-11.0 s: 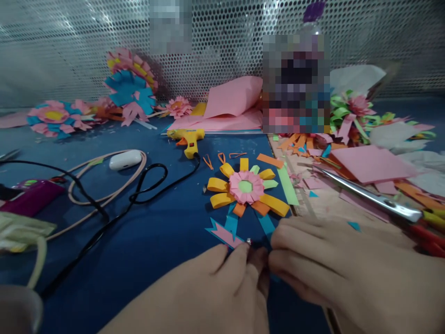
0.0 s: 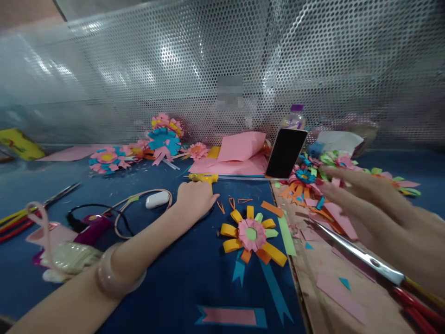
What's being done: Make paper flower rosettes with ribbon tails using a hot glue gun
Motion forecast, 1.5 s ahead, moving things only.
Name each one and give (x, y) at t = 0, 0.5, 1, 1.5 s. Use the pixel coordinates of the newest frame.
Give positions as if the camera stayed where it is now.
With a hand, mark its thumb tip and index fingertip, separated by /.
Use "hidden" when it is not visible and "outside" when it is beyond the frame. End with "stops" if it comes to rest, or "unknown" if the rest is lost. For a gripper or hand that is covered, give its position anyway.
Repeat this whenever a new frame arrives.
yellow hot glue gun: (206, 179) (205, 177) (236, 164) (330, 199)
left hand: (217, 194)/(203, 194) (209, 184)/(201, 186) (240, 199)/(225, 204) (238, 182)/(234, 208)
right hand: (348, 218)/(330, 197) (303, 224)/(303, 224) (234, 174)/(215, 188) (296, 204)/(281, 196)

